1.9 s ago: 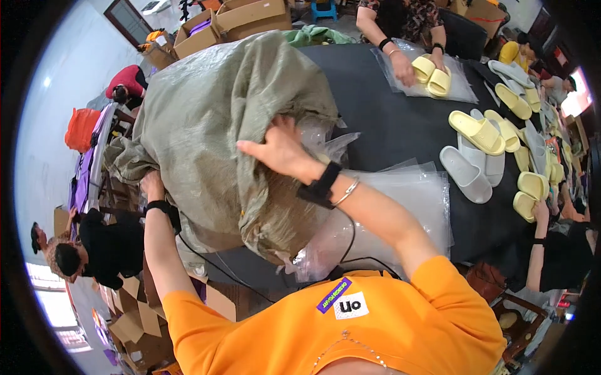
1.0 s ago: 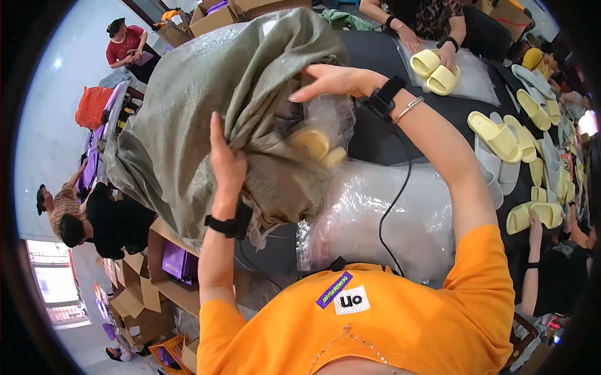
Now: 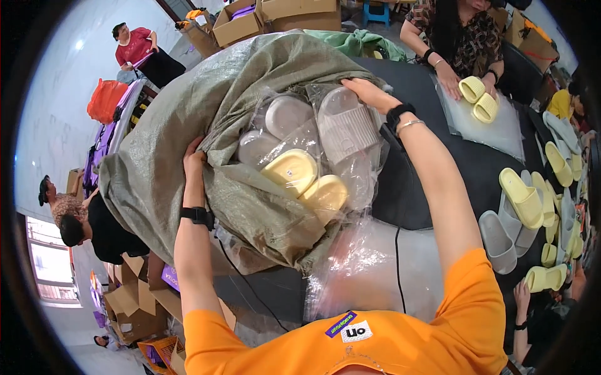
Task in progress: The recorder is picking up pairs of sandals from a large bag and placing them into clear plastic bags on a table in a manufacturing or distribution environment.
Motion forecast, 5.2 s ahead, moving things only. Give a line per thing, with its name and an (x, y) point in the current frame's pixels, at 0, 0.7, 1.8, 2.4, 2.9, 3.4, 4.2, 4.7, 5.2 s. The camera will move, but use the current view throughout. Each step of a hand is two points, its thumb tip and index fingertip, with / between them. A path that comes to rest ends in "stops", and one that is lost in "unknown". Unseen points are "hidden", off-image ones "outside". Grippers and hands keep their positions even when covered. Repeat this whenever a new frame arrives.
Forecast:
large olive-green woven sack: (230, 150) (224, 158) (214, 188) stops
stack of clear plastic bags: (376, 270) (376, 270) (376, 270) (402, 278) (400, 287) (402, 286) (391, 291) (383, 295) (379, 297)
left hand: (203, 154)/(201, 138) (206, 149)/(188, 127) (341, 345)/(369, 315) (350, 265)/(353, 254) (349, 263)/(343, 247) (358, 280)/(363, 261) (345, 265)/(327, 251) (359, 324)/(385, 312) (364, 309)/(382, 304)
right hand: (341, 81)/(337, 85) (319, 102)/(317, 88) (498, 264)/(490, 254) (565, 302)/(564, 265) (408, 373)/(402, 358) (431, 286)/(455, 260) (435, 271)/(456, 248) (430, 274)/(452, 250) (429, 275)/(447, 254)

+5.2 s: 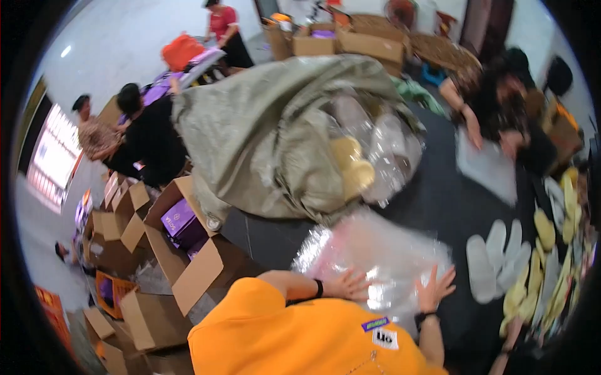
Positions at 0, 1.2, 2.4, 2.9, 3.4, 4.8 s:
pair of yellow sandals: (351, 167) (351, 167) (394, 243) (384, 260) (382, 258) (340, 237)
clear plastic sandal bag: (351, 167) (351, 167) (395, 238) (380, 256) (382, 257) (394, 271)
left hand: (352, 298)/(369, 297) (371, 164)/(382, 150) (391, 208)/(388, 212) (336, 214)/(348, 220) (380, 265)/(395, 254) (331, 229)/(334, 223)
right hand: (418, 282)/(437, 266) (382, 307)/(383, 291) (426, 264)/(429, 253) (422, 272)/(415, 275) (418, 268)/(417, 266) (438, 292)/(438, 292)

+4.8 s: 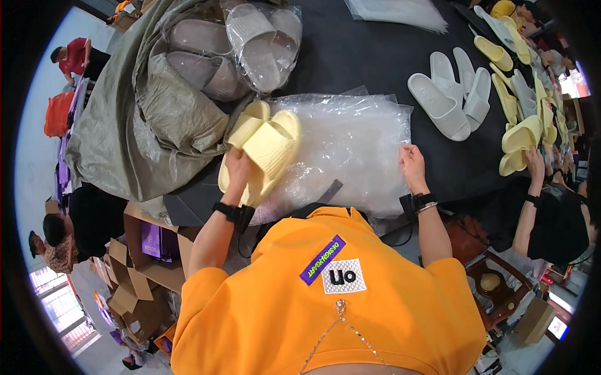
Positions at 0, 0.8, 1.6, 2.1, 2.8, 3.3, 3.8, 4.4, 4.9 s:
pair of yellow sandals: (261, 150) (347, 143) (300, 142) (306, 137) (371, 136) (494, 73) (490, 85) stops
pair of light grey sandals: (263, 45) (263, 45) (263, 45) (263, 45) (263, 45) (263, 45) (263, 45) (273, 37) (339, 82)
clear plastic sandal bag: (263, 47) (263, 47) (263, 47) (263, 47) (263, 47) (263, 47) (263, 47) (274, 45) (310, 96)
left hand: (246, 148)/(246, 140) (348, 141)/(345, 133) (295, 145)/(292, 134) (290, 142)/(292, 127) (328, 143)/(337, 130) (317, 173)/(321, 154) (270, 97)/(254, 84) (227, 33)/(234, 34) (186, 52)/(204, 38)
right hand: (402, 149)/(401, 149) (374, 176)/(385, 164) (375, 189)/(376, 167) (352, 181)/(361, 152) (375, 150)/(375, 130) (483, 101)/(498, 103) (356, 168)/(350, 153) (354, 177)/(350, 159) (394, 128)/(373, 126)

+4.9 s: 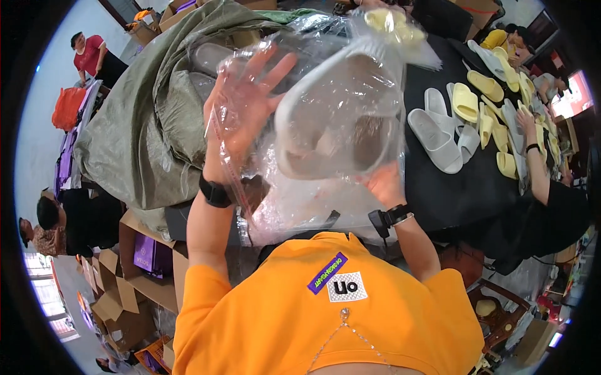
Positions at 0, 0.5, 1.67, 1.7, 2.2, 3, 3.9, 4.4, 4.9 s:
pair of light grey sandals: (340, 114) (331, 180) (331, 179) (331, 178) (329, 179) (276, 184) (351, 168) (293, 135) (292, 175)
clear plastic sandal bag: (315, 127) (323, 183) (324, 181) (324, 180) (326, 180) (334, 178) (325, 178) (335, 185) (331, 184)
left hand: (219, 73)/(238, 64) (240, 157)/(244, 154) (290, 187)/(294, 172) (290, 186)/(293, 169) (317, 185)/(327, 174) (260, 190)/(264, 182) (342, 174)/(345, 166) (284, 147)/(284, 136) (282, 184)/(285, 176)
right hand: (389, 158)/(370, 157) (373, 191)/(375, 182) (371, 185)/(369, 184) (371, 186)/(369, 183) (364, 188)/(367, 176) (387, 198)/(385, 200) (376, 213)/(377, 204) (377, 217)/(378, 208) (385, 210)/(385, 194)

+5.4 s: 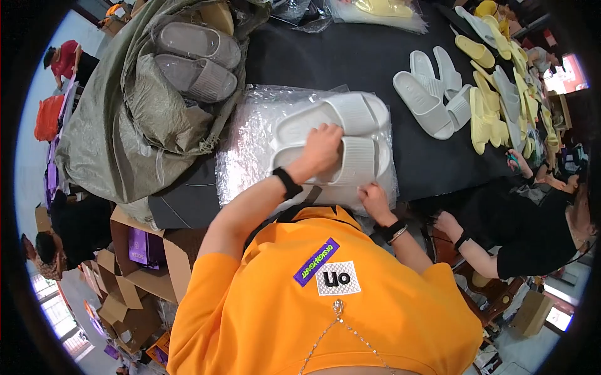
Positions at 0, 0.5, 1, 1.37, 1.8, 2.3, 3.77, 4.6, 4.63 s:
pair of light grey sandals: (333, 139) (268, 102) (328, 138) (395, 102) (451, 66) stops
pair of light grey sandals: (197, 61) (197, 61) (197, 61) (197, 61) (197, 61) (197, 61) (286, 111) (319, 150) (319, 150)
clear plastic sandal bag: (197, 61) (197, 61) (197, 61) (197, 61) (197, 61) (197, 61) (283, 117) (312, 148) (312, 148)
left hand: (330, 142)/(334, 134) (262, 108)/(262, 101) (311, 152)/(321, 142) (303, 139)/(310, 120) (284, 158)/(289, 151) (212, 108)/(217, 94) (286, 123)/(282, 115) (254, 109)/(252, 101) (235, 100)/(232, 93)
right hand: (360, 191)/(359, 182) (364, 190)/(362, 182) (364, 156)/(369, 130) (421, 127)/(427, 117) (431, 103)/(452, 94) (319, 291)/(287, 287) (375, 138)/(354, 140) (395, 149)/(404, 140) (394, 151)/(404, 143)

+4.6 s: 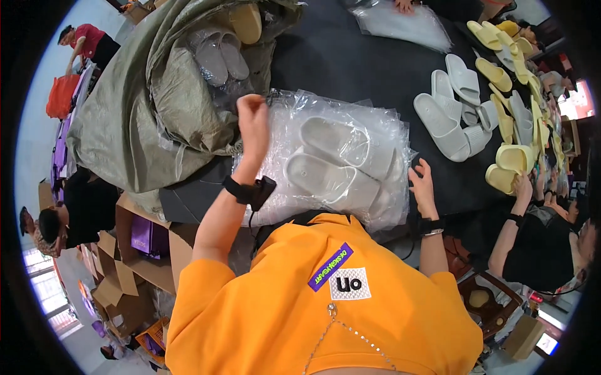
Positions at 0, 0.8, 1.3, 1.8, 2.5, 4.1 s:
pair of light grey sandals: (340, 163) (337, 162) (332, 168) (331, 167) (319, 152) (369, 114)
clear plastic sandal bag: (333, 161) (333, 162) (331, 164) (331, 163) (328, 155) (315, 183)
left hand: (262, 105)/(259, 97) (321, 166)/(331, 147) (331, 174)/(335, 158) (325, 174)/(335, 160) (307, 158)/(318, 146) (334, 123)/(342, 106)
right hand: (410, 169)/(420, 161) (388, 169)/(393, 158) (402, 138)/(399, 141) (397, 130)/(396, 132) (387, 174)/(383, 175) (389, 196)/(392, 192)

